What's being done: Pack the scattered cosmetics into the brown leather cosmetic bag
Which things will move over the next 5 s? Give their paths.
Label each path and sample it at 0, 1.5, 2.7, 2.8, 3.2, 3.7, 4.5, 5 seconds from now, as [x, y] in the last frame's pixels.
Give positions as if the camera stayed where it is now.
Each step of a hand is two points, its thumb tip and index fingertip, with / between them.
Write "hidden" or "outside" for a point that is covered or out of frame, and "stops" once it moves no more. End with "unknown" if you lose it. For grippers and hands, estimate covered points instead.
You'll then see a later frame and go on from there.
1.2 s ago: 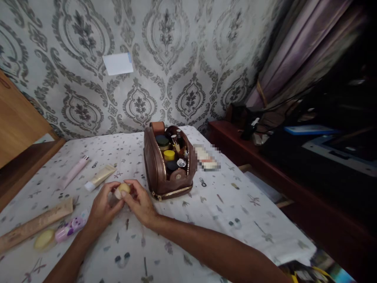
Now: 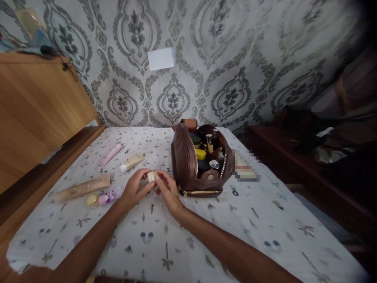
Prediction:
small cream jar with yellow lid: [151, 177] [201, 142] [202, 146] stops
small cream jar with yellow lid: [92, 200] [92, 200] [92, 200] [92, 200] [92, 200] [92, 200] [92, 200] [103, 191]
left hand: [153, 181]/[152, 173] [158, 190]/[160, 181] [158, 191]/[162, 184] [158, 192]/[162, 184] [157, 190]/[160, 185] [144, 173]/[148, 171] [105, 202]/[109, 188] [115, 190]/[115, 183]
right hand: [155, 175]/[153, 173] [200, 144]/[199, 142] [205, 143]/[201, 143] [204, 141]/[201, 141] [159, 183]/[166, 185] [142, 184]/[152, 193] [140, 186]/[151, 197] [141, 187]/[151, 197]

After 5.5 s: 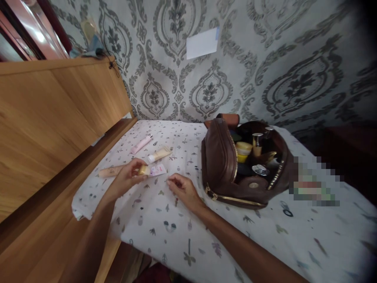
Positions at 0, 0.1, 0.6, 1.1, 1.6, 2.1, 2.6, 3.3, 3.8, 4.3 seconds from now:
small cream jar with yellow lid: [144, 170] [152, 169] [176, 169] [172, 174] stops
left hand: [146, 175]/[145, 167] [154, 174]/[153, 165] [175, 172]/[178, 164] [171, 171]/[172, 174] [171, 174]/[175, 166] [171, 173]/[174, 166] [170, 172]/[172, 168] [174, 176]/[175, 167] [174, 175]/[174, 166] [174, 173]/[174, 164]
right hand: [168, 180]/[172, 187] [168, 181]/[168, 177] [173, 176]/[176, 168] [170, 181]/[173, 173] [171, 179]/[174, 172] [171, 177]/[172, 170] [171, 176]/[171, 171] [175, 173]/[173, 170] stops

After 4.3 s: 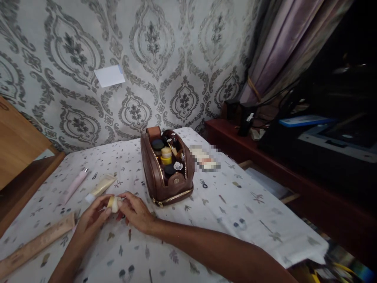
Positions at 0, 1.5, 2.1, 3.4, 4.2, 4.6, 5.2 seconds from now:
small cream jar with yellow lid: [114, 204] [113, 202] [115, 203] [110, 197] [143, 163] [169, 155] [172, 159]
left hand: [112, 206]/[114, 194] [111, 207]/[113, 194] [113, 207]/[113, 200] [105, 199]/[109, 193] [140, 165]/[140, 156] [169, 155]/[168, 152] [172, 160]/[173, 157]
right hand: [116, 202]/[114, 201] [113, 210]/[115, 199] [112, 214]/[114, 199] [118, 194]/[115, 202] [116, 201]/[115, 212] [119, 201]/[115, 211] [120, 201]/[114, 211]

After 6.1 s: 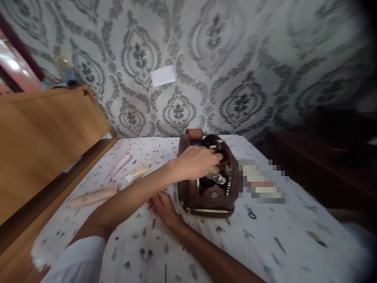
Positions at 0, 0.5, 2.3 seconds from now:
left hand: [214, 166]/[215, 164] [152, 181]/[159, 178] unknown

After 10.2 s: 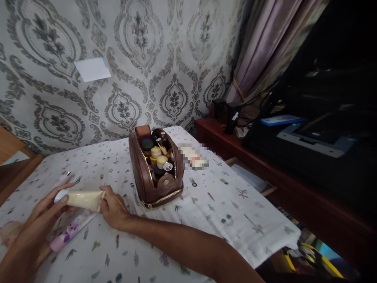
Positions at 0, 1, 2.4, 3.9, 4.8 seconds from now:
pale yellow tube with white cap: [81, 199] [80, 199] [77, 198] [93, 188] [97, 192]
left hand: [74, 195]/[75, 183] [74, 191]/[76, 184] [72, 190]/[74, 184] [93, 194]/[88, 181] [92, 190]/[97, 186]
right hand: [101, 202]/[98, 188] [85, 218]/[94, 192] [86, 213]/[91, 193] [99, 192]/[94, 193] [95, 192]/[99, 191]

